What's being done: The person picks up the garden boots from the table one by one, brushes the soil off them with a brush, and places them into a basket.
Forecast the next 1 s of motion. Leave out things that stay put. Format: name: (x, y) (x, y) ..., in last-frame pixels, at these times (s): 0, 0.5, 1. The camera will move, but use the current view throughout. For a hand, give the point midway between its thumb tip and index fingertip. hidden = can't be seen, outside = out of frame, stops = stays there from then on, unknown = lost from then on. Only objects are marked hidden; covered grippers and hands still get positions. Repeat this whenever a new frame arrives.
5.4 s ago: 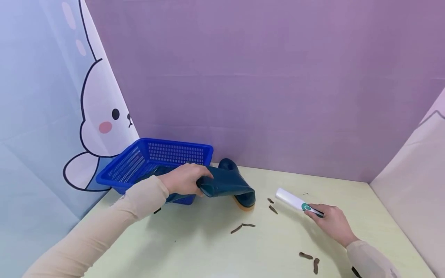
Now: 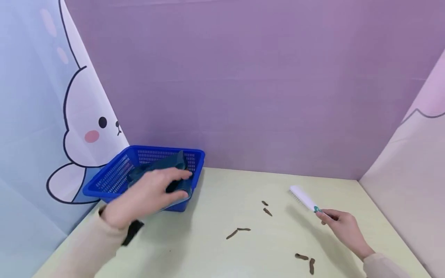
white brush with green-trimmed handle: (311, 205) (307, 225) (304, 225)
left hand: (189, 185) (220, 241) (220, 245)
right hand: (317, 213) (313, 233) (310, 234)

